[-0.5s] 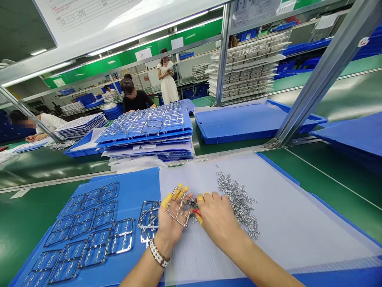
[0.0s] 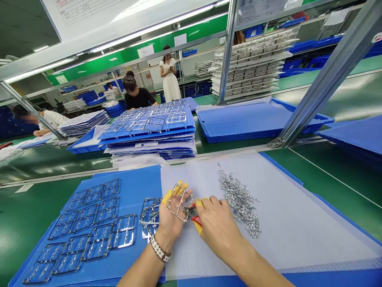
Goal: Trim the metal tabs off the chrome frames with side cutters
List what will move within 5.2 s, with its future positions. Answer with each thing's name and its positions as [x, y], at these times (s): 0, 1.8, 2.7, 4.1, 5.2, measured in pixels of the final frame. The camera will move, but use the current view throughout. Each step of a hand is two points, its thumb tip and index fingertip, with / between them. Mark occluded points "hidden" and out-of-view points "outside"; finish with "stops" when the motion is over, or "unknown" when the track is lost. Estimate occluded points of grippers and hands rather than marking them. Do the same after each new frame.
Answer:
red-handled side cutters: [195, 214] [214, 213] [197, 214] [197, 203] [206, 205]
chrome frame with tabs: [123, 231] [118, 237] [179, 200] [182, 204] [186, 206]
left hand: [174, 190]/[180, 183] [130, 251]/[137, 209] [173, 186]/[186, 181] [175, 188]/[187, 184] [176, 189]/[191, 188]
right hand: [198, 214]/[198, 209] [208, 218]/[204, 199] [197, 212]/[192, 197] [197, 203]/[195, 191] [207, 206]/[205, 196]

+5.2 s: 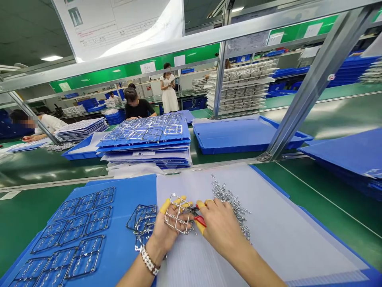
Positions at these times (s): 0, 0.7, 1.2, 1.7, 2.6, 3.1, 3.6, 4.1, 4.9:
red-handled side cutters: [199, 215] [194, 215] [192, 228] [191, 226] [182, 231] [183, 218] [182, 217] [191, 212] [197, 220]
chrome frame with tabs: [179, 215] [180, 215] [177, 211] [177, 212] [174, 205] [173, 213] [174, 214] [177, 217] [176, 216]
right hand: [200, 216]/[198, 207] [199, 214]/[198, 211] [194, 227]/[192, 215] [195, 224]/[193, 218] [187, 220]/[178, 217] [183, 221]/[183, 211] [184, 219]/[185, 212] [190, 212]/[193, 206] [196, 220]/[200, 216]

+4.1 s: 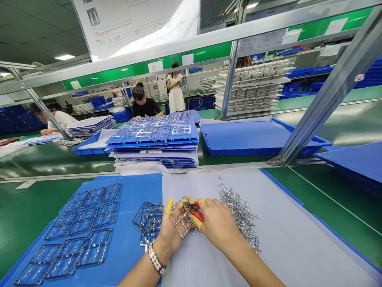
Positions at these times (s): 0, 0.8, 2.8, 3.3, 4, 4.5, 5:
red-handled side cutters: [197, 212] [203, 221] hidden hidden [204, 229] [194, 227] [193, 227]
chrome frame with tabs: [106, 214] [106, 214] [106, 214] [106, 214] [155, 199] [184, 212] [183, 212]
left hand: [173, 197]/[190, 197] [170, 196]/[187, 195] [173, 225]/[176, 203] [115, 224]/[121, 201] [141, 186]/[160, 177] [175, 193]/[194, 194] [175, 195]/[192, 196]
right hand: [196, 212]/[199, 207] [202, 221]/[206, 217] unknown

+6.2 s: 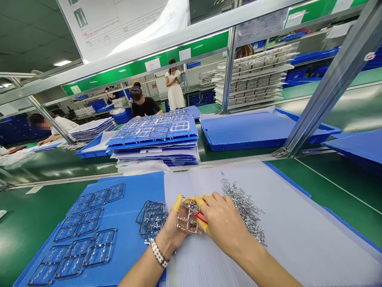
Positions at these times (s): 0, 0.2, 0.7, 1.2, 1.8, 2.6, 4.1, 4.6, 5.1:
red-handled side cutters: [199, 214] [199, 214] [201, 216] [211, 221] [209, 228] [207, 231] [203, 207] [188, 222] [192, 221]
chrome frame with tabs: [189, 215] [188, 216] [190, 218] [190, 217] [189, 215] [188, 215] [196, 189] [180, 208] [182, 208]
left hand: [182, 195]/[200, 202] [182, 195]/[200, 202] [185, 198]/[204, 205] [182, 196]/[204, 203] [180, 195]/[201, 200] [180, 195]/[199, 199] [183, 205]/[178, 184] [167, 193]/[181, 187] [175, 196]/[180, 186]
right hand: [201, 211]/[198, 203] [201, 211]/[198, 203] [208, 214]/[202, 208] [212, 219]/[211, 211] [212, 225]/[206, 211] [211, 229]/[205, 217] [200, 211]/[194, 200] [190, 220]/[185, 210] [192, 219]/[190, 210]

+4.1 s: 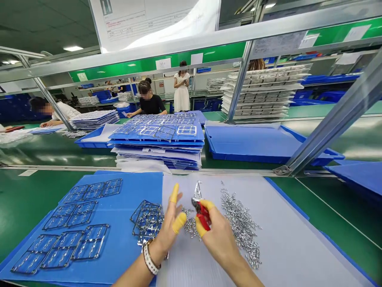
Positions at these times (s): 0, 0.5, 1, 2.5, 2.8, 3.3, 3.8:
red-handled side cutters: [202, 214] [185, 228] [189, 227] [195, 218] [195, 218] [202, 226] [200, 226]
chrome frame with tabs: [197, 195] [179, 212] [180, 213] [183, 218] stops
left hand: [183, 211]/[180, 188] [167, 195]/[181, 191] [174, 199]/[180, 190] [180, 203]/[187, 197] [181, 203]/[188, 197] [179, 203]/[189, 198] [178, 202]/[187, 197]
right hand: [199, 219]/[194, 206] [188, 226]/[183, 215] [189, 225]/[187, 216] [197, 217]/[196, 211] [198, 217]/[197, 212] [205, 226]/[205, 220] [211, 227]/[205, 222]

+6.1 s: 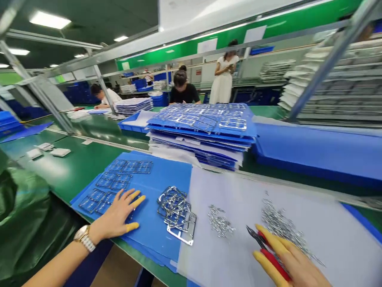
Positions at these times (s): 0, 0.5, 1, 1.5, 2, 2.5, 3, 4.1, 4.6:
red-handled side cutters: hidden [253, 244] [232, 238] [224, 231] [229, 234] [232, 224] [248, 238] [236, 246] [256, 233]
chrome frame with tabs: [123, 210] [151, 187] [219, 212] [220, 214] [224, 219] [227, 222] [231, 226] [228, 222] [239, 223]
left hand: [140, 219]/[147, 196] [139, 173]/[156, 166] [206, 187]/[225, 190] [208, 188]/[228, 194] [213, 192]/[233, 200] [216, 196]/[234, 207] [216, 197]/[239, 212] [215, 196]/[235, 209] [229, 217]/[231, 200]

